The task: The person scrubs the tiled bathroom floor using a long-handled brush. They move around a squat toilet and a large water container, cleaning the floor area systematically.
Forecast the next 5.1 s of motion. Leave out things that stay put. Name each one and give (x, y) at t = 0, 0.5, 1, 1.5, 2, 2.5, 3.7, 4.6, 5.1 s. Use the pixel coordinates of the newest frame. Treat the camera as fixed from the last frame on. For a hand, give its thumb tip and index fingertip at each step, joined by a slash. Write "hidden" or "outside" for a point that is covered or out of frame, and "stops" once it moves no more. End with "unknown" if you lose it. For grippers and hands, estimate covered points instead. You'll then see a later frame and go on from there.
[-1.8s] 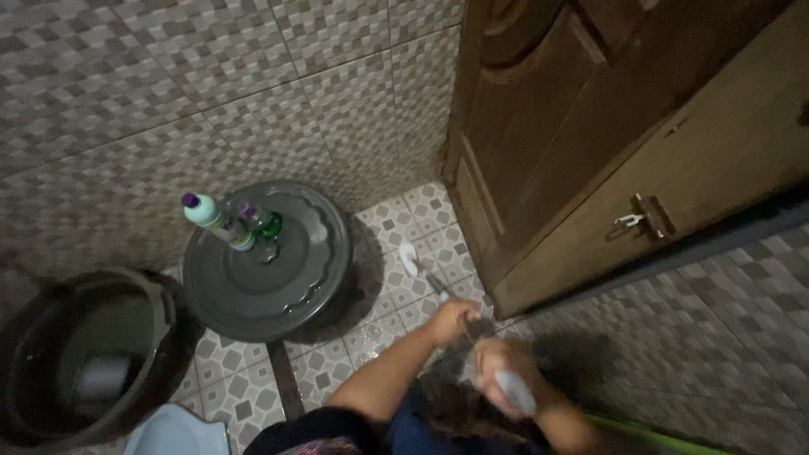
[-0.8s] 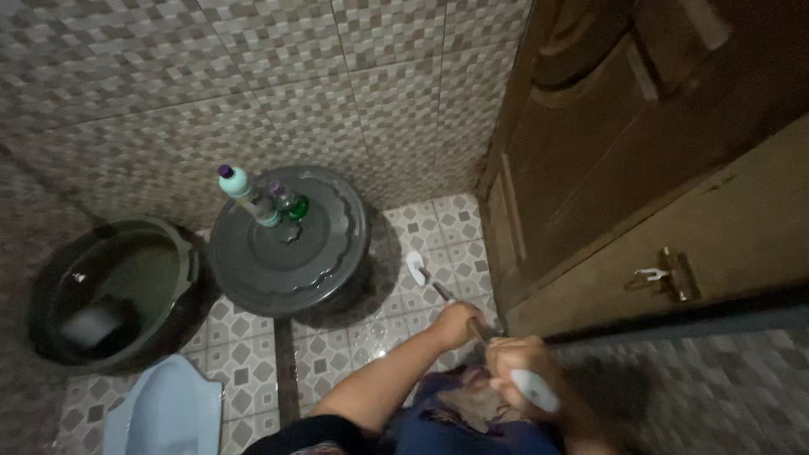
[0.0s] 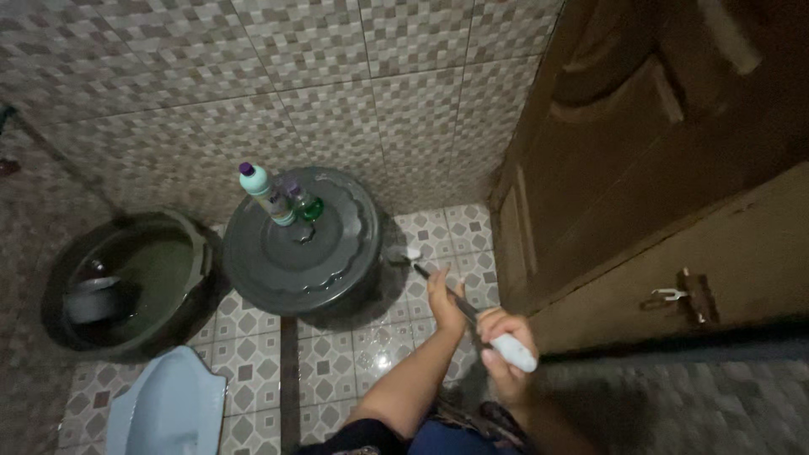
long-handled white scrub brush: (453, 296) (433, 298) (415, 286) (398, 275) (398, 273) (436, 250) (474, 255) (485, 240) (508, 244)
left hand: (459, 283)/(447, 269) (443, 301)/(448, 273) (418, 273)/(424, 264) (407, 269)/(408, 264) (404, 261)/(407, 251) (443, 241)/(447, 233) (478, 247)/(477, 240) (487, 245)/(490, 240) (502, 236)/(508, 229)
right hand: (483, 353)/(494, 336) (460, 440)/(486, 425) (421, 378)/(432, 369) (398, 348)/(404, 342) (403, 356)/(403, 346) (445, 361)/(453, 350) (485, 329)/(493, 323) (519, 318)/(532, 310) (513, 317)/(522, 307)

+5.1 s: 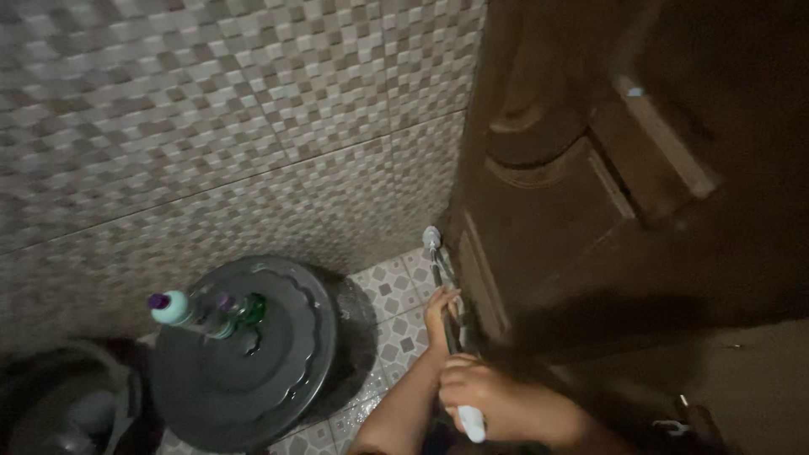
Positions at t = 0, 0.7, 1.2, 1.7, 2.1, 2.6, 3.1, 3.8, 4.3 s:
long-handled white scrub brush: (447, 313) (429, 346) (403, 371) (376, 402) (422, 383) (400, 389) (479, 316) (466, 288) (454, 285)
left hand: (447, 290)/(452, 283) (439, 312)/(437, 301) (413, 329)/(413, 321) (382, 345)/(385, 335) (429, 335)/(436, 326) (405, 345)/(414, 333) (473, 292)/(485, 290) (461, 270)/(469, 262) (455, 272)/(462, 269)
right hand: (450, 425)/(458, 413) outside outside outside outside outside (497, 444)/(511, 439) (479, 357)/(490, 350) (457, 343)/(463, 335)

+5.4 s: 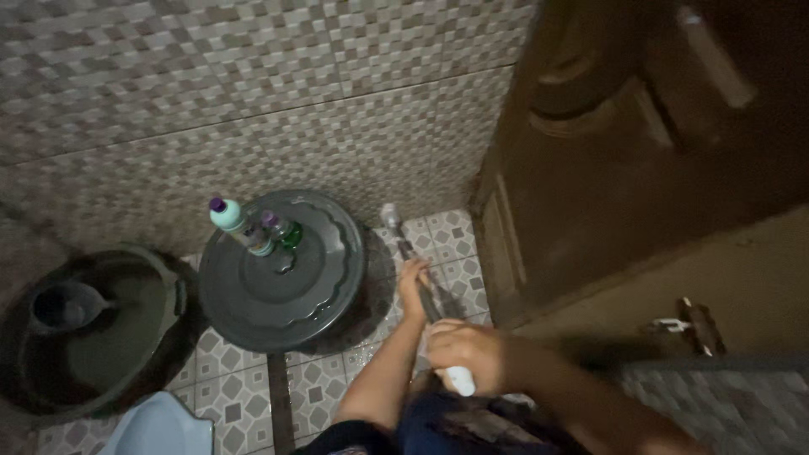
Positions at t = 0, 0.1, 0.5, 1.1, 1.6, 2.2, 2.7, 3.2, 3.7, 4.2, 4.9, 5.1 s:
long-handled white scrub brush: (421, 286) (419, 286) (447, 295) (468, 296) (496, 293) (528, 279) (477, 303) (435, 323) (399, 326) (442, 354) (442, 365) (424, 338)
left hand: (424, 270)/(428, 262) (420, 269)/(424, 261) (444, 271)/(452, 259) (464, 260)/(471, 251) (492, 265)/(499, 252) (522, 248)/(525, 234) (469, 276)/(476, 257) (443, 318)/(447, 309) (417, 321)/(415, 317) (453, 365)/(459, 358) (451, 365)/(457, 360) (435, 343)/(438, 332)
right hand: (448, 383)/(452, 372) (450, 392)/(458, 381) (496, 454)/(509, 435) (503, 433)/(518, 426) (543, 452)/(545, 432) (556, 412)/(572, 405) (506, 444)/(523, 440) (488, 392)/(492, 384) (411, 405)/(422, 407) (455, 422)/(462, 425) (460, 435)/(462, 437) (423, 394)/(428, 398)

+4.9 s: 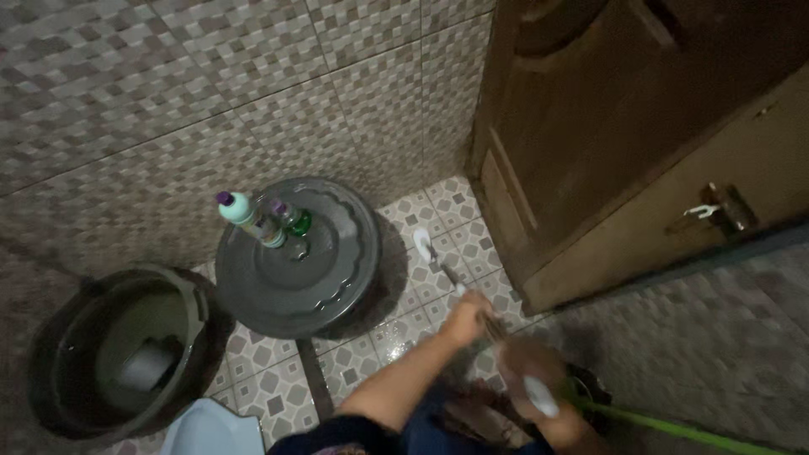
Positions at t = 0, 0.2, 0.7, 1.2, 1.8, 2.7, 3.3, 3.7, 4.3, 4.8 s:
long-handled white scrub brush: (478, 313) (456, 290) (485, 297) (532, 297) (566, 283) (591, 325) (563, 342) (510, 304) (500, 305) (488, 320)
left hand: (484, 319)/(489, 314) (465, 299)/(467, 288) (494, 314)/(493, 304) (539, 306)/(535, 304) (565, 300)/(571, 291) (592, 345)/(600, 333) (558, 343)/(559, 335) (514, 310)/(512, 302) (500, 310)/(505, 304) (494, 323)/(491, 321)
right hand: (509, 367)/(512, 369) (467, 334)/(472, 338) (498, 347)/(498, 348) (556, 342)/(563, 342) (602, 326)/(607, 319) (624, 365)/(633, 375) (614, 389)/(623, 397) (559, 360)/(566, 362) (543, 358)/(556, 367) (527, 379)/(543, 382)

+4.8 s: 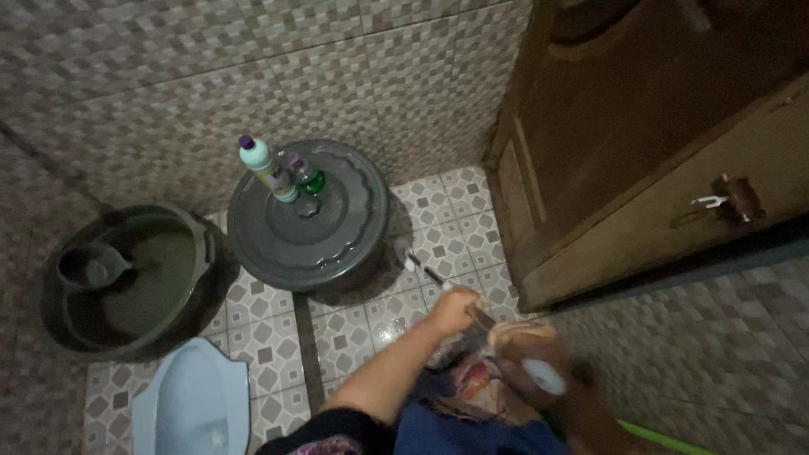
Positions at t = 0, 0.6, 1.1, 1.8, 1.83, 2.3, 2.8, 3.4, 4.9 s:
long-handled white scrub brush: (468, 306) (437, 286) (352, 325) (279, 340) (277, 346) (244, 333) (263, 352) (286, 361) (331, 327)
left hand: (477, 311)/(474, 309) (455, 284)/(450, 285) (368, 311)/(367, 318) (302, 324)/(298, 321) (299, 329)/(294, 326) (254, 312)/(265, 316) (274, 341)/(273, 342) (299, 351)/(295, 352) (335, 321)/(328, 322)
right hand: (493, 361)/(509, 366) (473, 269)/(487, 264) (358, 281)/(369, 271) (262, 306)/(275, 290) (257, 308)/(269, 292) (216, 285)/(223, 271) (249, 304)/(249, 302) (268, 306)/(268, 296) (332, 277)/(323, 262)

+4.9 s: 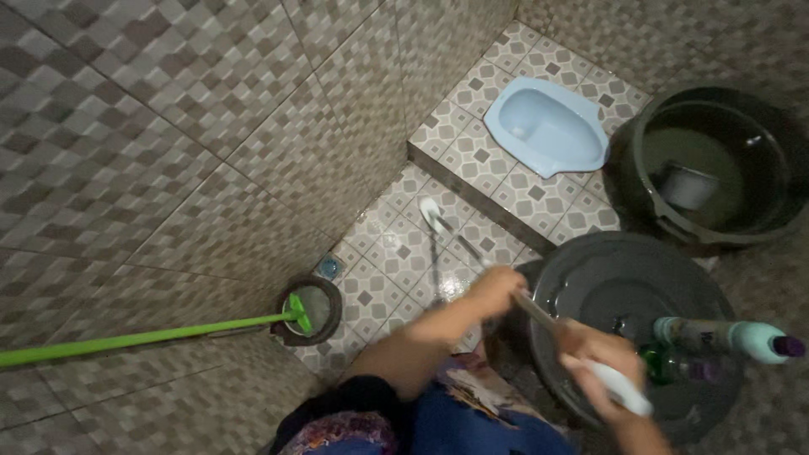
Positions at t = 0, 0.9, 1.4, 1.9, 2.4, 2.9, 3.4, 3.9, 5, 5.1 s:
long-handled white scrub brush: (513, 292) (450, 317) (434, 314) (496, 402) (515, 425) (479, 413) (466, 414) outside outside outside
left hand: (513, 293)/(518, 289) (460, 307)/(464, 303) (449, 302)/(454, 297) (494, 382)/(506, 367) (501, 390)/(509, 378) (473, 383)/(479, 370) (467, 384)/(473, 371) (496, 430)/(498, 426) outside/(452, 434) outside/(481, 448)
right hand: (557, 352)/(580, 363) (512, 375)/(526, 381) (495, 382)/(508, 387) outside outside outside outside outside outside outside

